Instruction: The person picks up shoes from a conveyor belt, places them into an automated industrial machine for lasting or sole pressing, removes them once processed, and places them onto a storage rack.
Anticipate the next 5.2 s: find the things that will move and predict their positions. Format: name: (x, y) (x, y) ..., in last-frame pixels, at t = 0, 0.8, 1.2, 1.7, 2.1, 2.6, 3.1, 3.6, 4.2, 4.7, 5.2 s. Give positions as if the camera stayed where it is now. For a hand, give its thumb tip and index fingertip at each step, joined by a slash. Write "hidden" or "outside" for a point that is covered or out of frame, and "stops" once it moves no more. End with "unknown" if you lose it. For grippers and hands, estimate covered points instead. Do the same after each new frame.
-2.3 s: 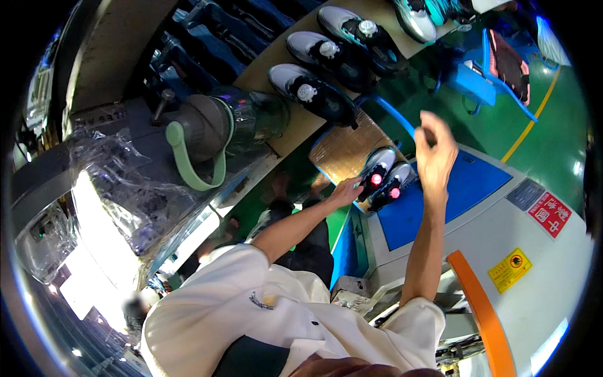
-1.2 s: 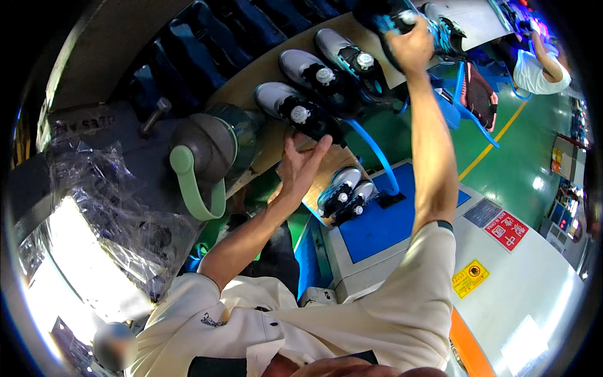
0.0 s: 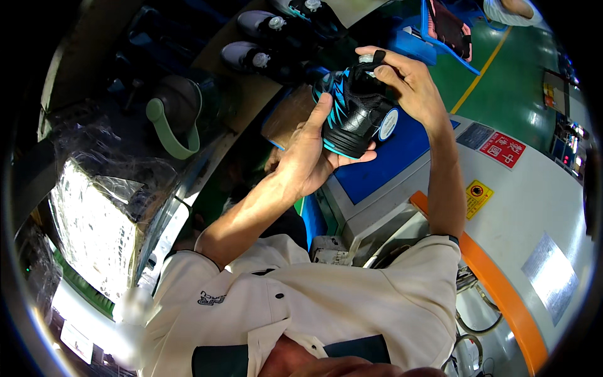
black and teal sneaker with grey toe: (353, 111) (324, 145) (318, 137) (330, 143) (317, 156) (276, 135) (286, 126) stops
black and teal sneaker with grey toe: (311, 15) (311, 15) (320, 14) (360, 37) (370, 70) (309, 128) stops
black and teal sneaker with grey toe: outside outside outside outside outside outside outside outside (291, 37) (310, 4) outside
black and teal sneaker with grey toe: (264, 61) (264, 61) (264, 61) (264, 61) (264, 61) (264, 61) (264, 61) (264, 61) (263, 59) (263, 57) (247, 63)
left hand: (323, 93)/(362, 112) (300, 141)/(330, 145) (295, 137)/(323, 137) (305, 146)/(336, 144) (294, 160)/(320, 157) (262, 142)/(273, 140) (279, 142)/(275, 136) (288, 83)/(275, 85) (297, 115)/(282, 104) (317, 76)/(314, 45) (298, 72)/(295, 61)
right hand: (376, 69)/(362, 54) (339, 12)/outside outside (375, 14)/(363, 11) (397, 46)/(378, 32) (320, 134)/(315, 120) (356, 65)/(356, 54) outside (325, 90)/(324, 81) (341, 27)/(327, 16) (398, 1)/outside

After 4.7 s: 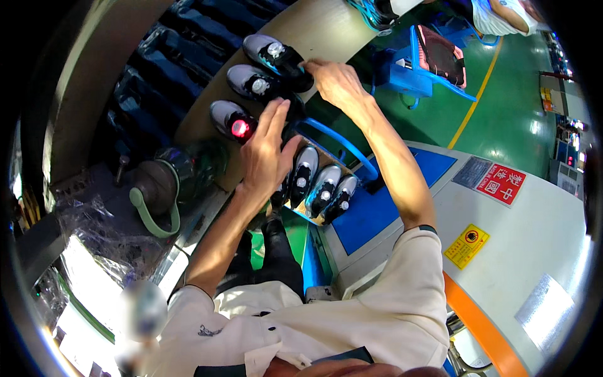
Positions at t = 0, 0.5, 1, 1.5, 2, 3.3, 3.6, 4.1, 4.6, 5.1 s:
black and teal sneaker with grey toe: (278, 61) (321, 39) (321, 39) (325, 37) (315, 49) hidden hidden hidden hidden hidden
black and teal sneaker with grey toe: (374, 13) (374, 13) (338, 8) (282, 66) (282, 66) hidden hidden hidden hidden hidden
black and teal sneaker with grey toe: (237, 124) (228, 125) (226, 126) (226, 127) (192, 155) hidden hidden hidden hidden hidden
black and teal sneaker with grey toe: (263, 89) (260, 90) (252, 94) (245, 97) (206, 125) hidden hidden hidden hidden hidden
left hand: (292, 139)/(285, 108) (277, 132)/(273, 121) (279, 132)/(275, 121) (283, 129)/(278, 118) (267, 305)/(256, 280) (157, 328)/(146, 315) (140, 328)/(132, 315) outside outside/(363, 367) (412, 327)/(416, 315)
right hand: (316, 79)/(301, 68) (377, 36)/(369, 14) (358, 19)/(359, 10) (335, 43)/(342, 34) (343, 48)/(341, 26) unknown

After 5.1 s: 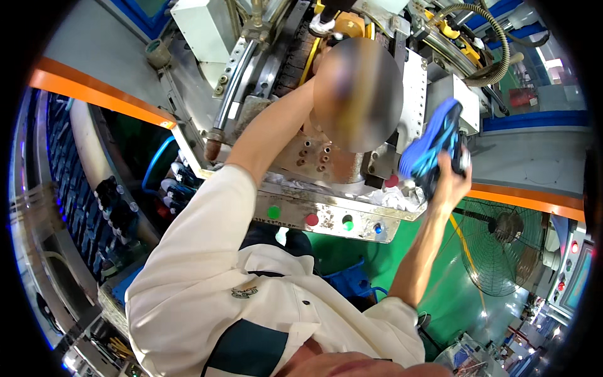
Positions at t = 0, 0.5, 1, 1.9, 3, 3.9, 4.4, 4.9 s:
black sneaker with blue sole: (435, 149) (349, 62) (312, 82) (312, 82) (312, 82) (312, 82) (395, 79) (356, 129)
black sneaker with blue sole: hidden (184, 196) (197, 282) (233, 349) (228, 353) hidden hidden hidden
black sneaker with blue sole: hidden hidden hidden hidden hidden (343, 251) (449, 233) (427, 101)
left hand: (345, 62)/(328, 58) (179, 238)/(173, 215) (203, 295)/(202, 286) (236, 344)/(239, 350) (230, 347)/(233, 357) (326, 265)/(307, 226) (399, 99)/(380, 86) (329, 134)/(330, 128)
right hand: (441, 149)/(456, 143) (348, 51)/(369, 49) (273, 137)/(269, 132) (85, 361)/(83, 359) unknown

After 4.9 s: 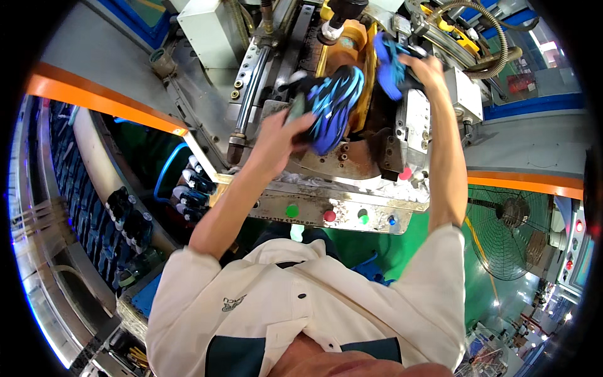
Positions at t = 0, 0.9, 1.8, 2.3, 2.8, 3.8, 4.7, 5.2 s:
black sneaker with blue sole: (330, 106) (222, 302) (228, 363) (225, 374) stops
black sneaker with blue sole: (396, 66) (342, 75) (342, 75) (342, 75) (342, 75) (342, 75) (352, 147) (217, 276)
black sneaker with blue sole: hidden hidden outside outside outside (408, 193) (406, 86) (368, 59)
left hand: (306, 116)/(308, 112) (231, 309)/(232, 300) (231, 359)/(234, 358) (230, 360)/(231, 367) (192, 372)/(184, 354) (387, 204)/(376, 174) (328, 164)/(321, 146) (227, 297)/(221, 285)
right hand: (392, 59)/(406, 67) (267, 194)/(264, 189) outside (100, 369)/(93, 363) outside/(94, 376) (413, 217)/(425, 195) (415, 79)/(426, 82) (356, 72)/(377, 57)

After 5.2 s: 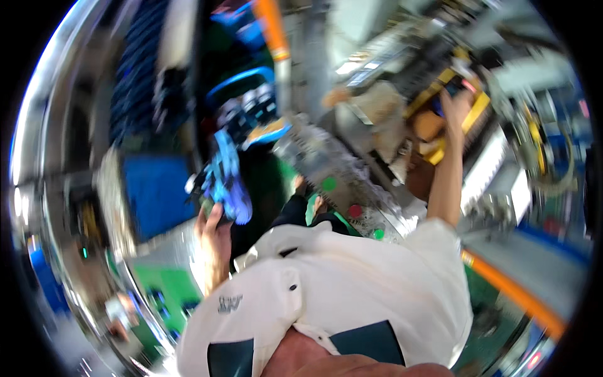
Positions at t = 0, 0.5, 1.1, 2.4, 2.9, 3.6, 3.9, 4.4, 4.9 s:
black sneaker with blue sole: (221, 179) (213, 257) (179, 276) (191, 307) stops
black sneaker with blue sole: (457, 87) (442, 121) hidden hidden hidden (469, 121) (462, 121) (300, 128) (260, 196)
black sneaker with blue sole: hidden hidden (30, 233) (65, 245) (309, 223) (462, 287) (486, 258) (460, 121) (462, 119)
left hand: (217, 205)/(217, 192) (220, 257)/(222, 251) (182, 274)/(184, 273) (100, 253)/(105, 227) (303, 216)/(312, 189) (470, 137)/(458, 119) (462, 120)/(454, 112) (284, 153)/(284, 135) (253, 215)/(252, 207)
right hand: (442, 92)/(463, 91) (324, 151)/(320, 141) (50, 205)/(45, 210) (31, 215)/(30, 207) (320, 225)/(352, 189) (455, 296)/(466, 297) (484, 263)/(496, 266) (464, 115)/(477, 123) (398, 133)/(404, 124)

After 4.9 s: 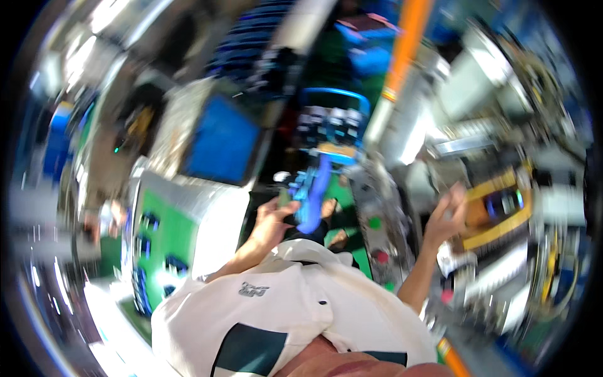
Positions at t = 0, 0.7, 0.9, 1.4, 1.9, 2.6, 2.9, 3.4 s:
black sneaker with blue sole: (309, 193) (210, 232) (195, 242) (188, 243) (193, 245) hidden hidden hidden
black sneaker with blue sole: hidden hidden (79, 86) (86, 82) (99, 84) (177, 218) (399, 248) (457, 337)
left hand: (295, 205)/(296, 200) (209, 232)/(212, 235) (197, 242)/(196, 248) (196, 244)/(190, 252) (198, 244)/(195, 252) (190, 182)/(251, 202) (375, 250)/(394, 219) (492, 252)/(493, 232)
right hand: (447, 195)/(455, 189) (237, 84)/(232, 82) (104, 97)/(102, 95) (92, 85)/(98, 72) (93, 87)/(98, 76) (233, 211)/(204, 188) (397, 276)/(431, 251) (442, 346)/(453, 348)

